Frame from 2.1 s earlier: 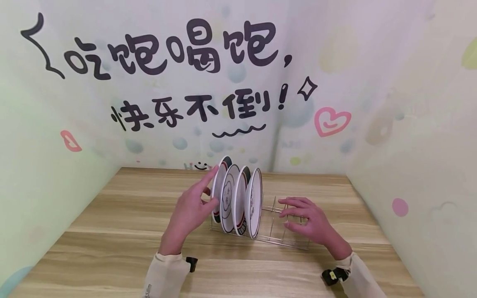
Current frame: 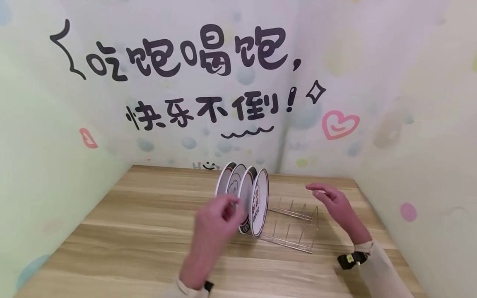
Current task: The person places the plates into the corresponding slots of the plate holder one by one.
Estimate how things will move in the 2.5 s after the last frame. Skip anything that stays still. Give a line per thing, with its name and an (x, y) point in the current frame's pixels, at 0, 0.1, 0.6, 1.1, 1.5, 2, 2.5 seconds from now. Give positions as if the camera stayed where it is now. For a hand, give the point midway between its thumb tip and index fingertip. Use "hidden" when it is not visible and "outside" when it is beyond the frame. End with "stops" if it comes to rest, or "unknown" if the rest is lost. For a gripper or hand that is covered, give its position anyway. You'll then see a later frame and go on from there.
metal wire plate rack with plates: (267, 223) (267, 223) (267, 223) (268, 224) (267, 224) (260, 225) (256, 228)
white plate with dark patterned rim: (224, 191) (224, 191) (224, 191) (225, 194) (223, 194) (218, 190) (230, 182)
left hand: (240, 204) (257, 220) (274, 233) (281, 239) (279, 236) (267, 244) (250, 243)
right hand: (306, 192) (304, 192) (288, 200) (281, 207) (280, 209) (278, 217) (273, 232)

